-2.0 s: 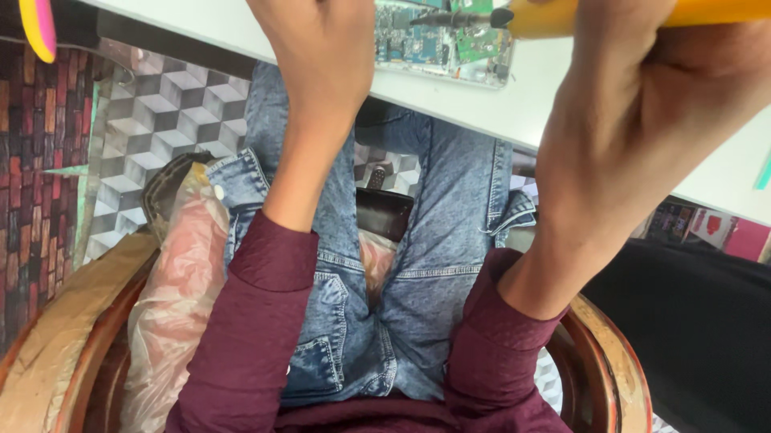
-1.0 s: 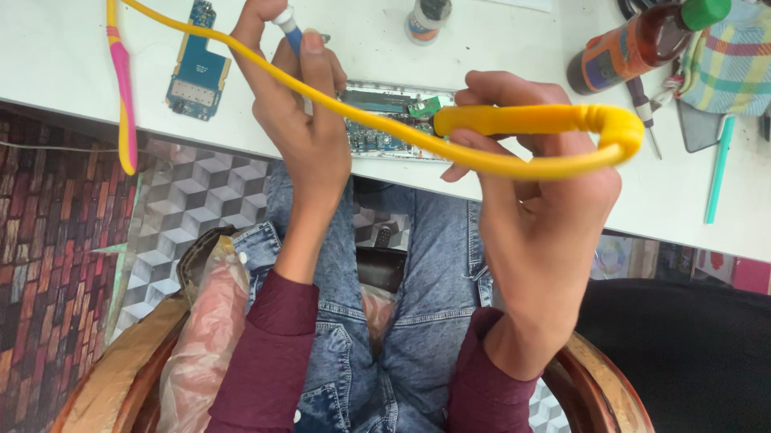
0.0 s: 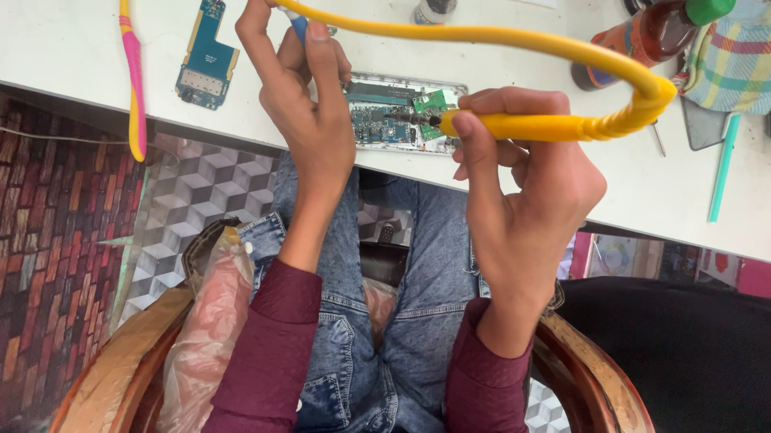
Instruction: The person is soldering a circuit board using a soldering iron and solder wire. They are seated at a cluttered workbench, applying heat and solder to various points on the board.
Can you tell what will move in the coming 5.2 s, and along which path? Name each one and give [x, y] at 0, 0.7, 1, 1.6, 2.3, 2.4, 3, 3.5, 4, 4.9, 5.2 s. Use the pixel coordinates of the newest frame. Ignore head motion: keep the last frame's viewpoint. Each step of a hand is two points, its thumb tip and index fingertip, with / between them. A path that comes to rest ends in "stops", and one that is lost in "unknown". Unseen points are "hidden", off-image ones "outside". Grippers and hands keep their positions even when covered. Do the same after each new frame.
yellow soldering iron: [518, 126] [519, 143] [523, 147] [528, 150] stops
small blue screwdriver with white cap: [301, 30] [303, 35] [305, 32] [313, 39] [314, 75] [313, 73] [314, 72] [318, 65] [314, 63] [319, 69] [328, 71]
left hand: [316, 33]/[280, 1] [317, 34]/outside [320, 32]/[288, 3] [327, 39]/[299, 5] [320, 79]/[286, 46] [320, 81]/[285, 48] [321, 74]/[280, 42] [326, 65]/[286, 35] [323, 64]/[281, 34] [337, 68]/[286, 41] [347, 79]/[293, 47]
right hand: [464, 107]/[483, 102] [473, 128]/[492, 123] [476, 125]/[491, 122] [484, 126]/[503, 119] [483, 131]/[502, 123] [483, 129]/[501, 123] [479, 130]/[496, 124] [486, 137]/[500, 134] [490, 134]/[506, 135] [486, 138]/[504, 121] [489, 137]/[506, 121]

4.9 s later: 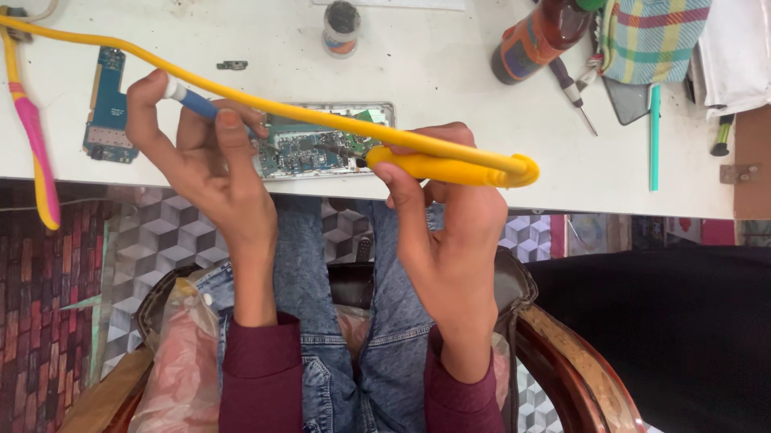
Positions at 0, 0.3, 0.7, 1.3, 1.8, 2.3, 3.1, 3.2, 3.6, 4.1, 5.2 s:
yellow soldering iron: [428, 167] [430, 167] [430, 172] [436, 168] [437, 169] [435, 170] [435, 143] [426, 140] [417, 128] [430, 130] [425, 165]
small blue screwdriver with white cap: [211, 112] [223, 112] [222, 122] [221, 109] [218, 109] [224, 104] stops
left hand: [230, 109]/[168, 89] [244, 118]/[180, 94] [188, 151]/[173, 99] [137, 171]/[172, 86] [114, 167]/[171, 90] [253, 106]/[175, 68] [260, 106]/[186, 64] stops
right hand: [385, 162]/[398, 144] [387, 161]/[400, 144] [391, 164]/[401, 146] [394, 161]/[405, 145] [394, 163]/[408, 147] [395, 167]/[406, 142] [411, 139]/[427, 121] [404, 136]/[417, 120] [398, 125]/[407, 105] [408, 129]/[420, 109] [394, 153]/[404, 133]

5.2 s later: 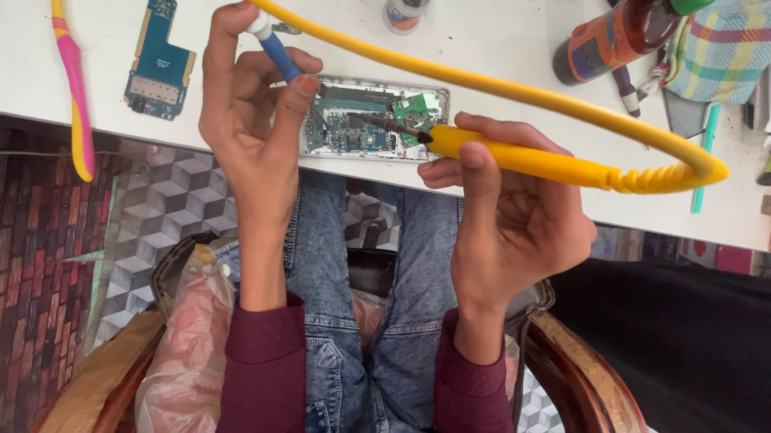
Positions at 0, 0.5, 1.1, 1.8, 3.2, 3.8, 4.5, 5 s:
yellow soldering iron: [512, 156] [510, 157] [505, 158] [497, 140] [506, 155] [505, 160] [514, 159] [518, 157]
right hand: [480, 139]/[491, 118] [476, 138]/[485, 122] [459, 142]/[473, 131] [456, 121]/[468, 114] [470, 138]/[475, 134] [466, 144]/[474, 136] [474, 140]/[483, 134] [477, 139]/[481, 133]

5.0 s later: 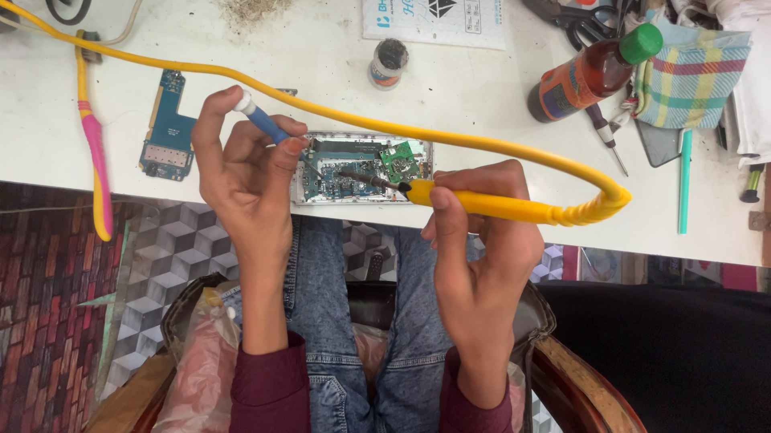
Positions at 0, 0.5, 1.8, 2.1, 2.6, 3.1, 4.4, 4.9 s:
yellow soldering iron: [477, 203] [480, 199] [485, 199] [487, 199] [486, 198] [489, 197] stops
right hand: [441, 189]/[445, 184] [445, 186]/[448, 184] [448, 186]/[449, 185] [451, 185]/[452, 184] [453, 186]/[452, 184] [455, 184]/[452, 183] stops

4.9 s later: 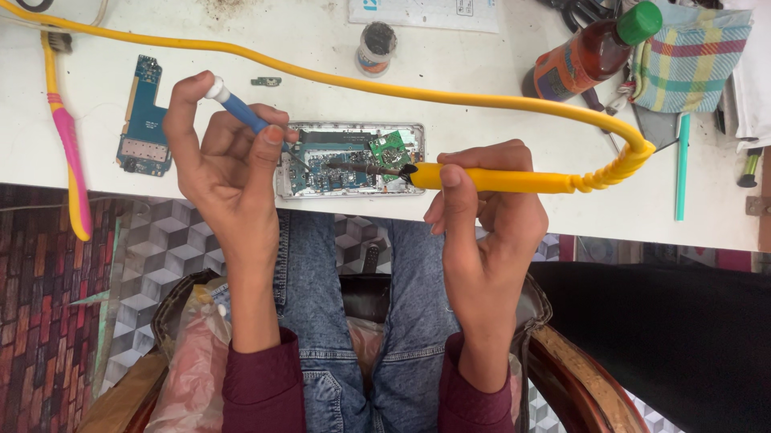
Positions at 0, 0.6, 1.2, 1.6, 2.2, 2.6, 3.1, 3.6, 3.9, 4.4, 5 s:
small blue screwdriver with white cap: [254, 121] [253, 122] [199, 125] [242, 296] [207, 265] [266, 378] [372, 368] [397, 380] [405, 389] [405, 390] [403, 396]
left hand: [280, 123]/[212, 84] [279, 124]/[212, 85] [214, 118]/[120, 88] [245, 294]/[227, 274] [233, 248]/[192, 237] [250, 343]/[297, 348] [362, 336]/[396, 327] [405, 334]/[412, 310] [424, 346]/[426, 322] [429, 357]/[424, 335] [425, 375]/[425, 343]
right hand: [451, 169]/[450, 168] [446, 167]/[451, 166] [434, 171]/[442, 168] [433, 169]/[445, 167] [433, 170]/[444, 168] [438, 168]/[448, 166] [439, 165]/[452, 164] [448, 165]/[462, 156] stops

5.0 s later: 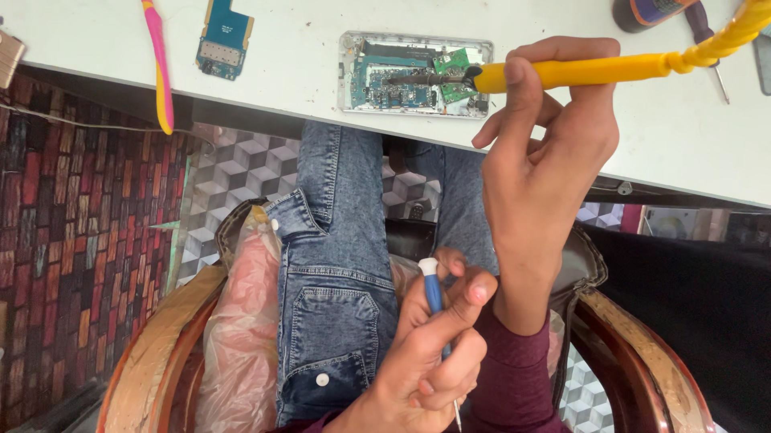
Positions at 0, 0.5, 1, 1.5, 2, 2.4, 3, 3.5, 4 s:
yellow soldering iron: [564, 73] [564, 74] [564, 74] [564, 70] [565, 72] [547, 73] [539, 70] [545, 68] [551, 68]
small blue screwdriver with white cap: [438, 315] [428, 320] [404, 329] [413, 329] [350, 302] [302, 207] [307, 80] [321, 89] [310, 98]
left hand: [463, 298]/[465, 269] [463, 311]/[438, 285] [432, 381]/[397, 336] [445, 355]/[411, 331] [381, 286]/[360, 263] [273, 185]/[275, 162] [325, 76]/[311, 74] [331, 82]/[321, 79] [330, 81]/[314, 95]
right hand: [521, 56]/[536, 50] [523, 61]/[533, 55] [521, 61]/[534, 56] [527, 57]/[536, 55] [523, 60]/[535, 59] [504, 73]/[510, 65] [494, 62]/[504, 55] [500, 64]/[508, 50] [504, 63]/[512, 49]

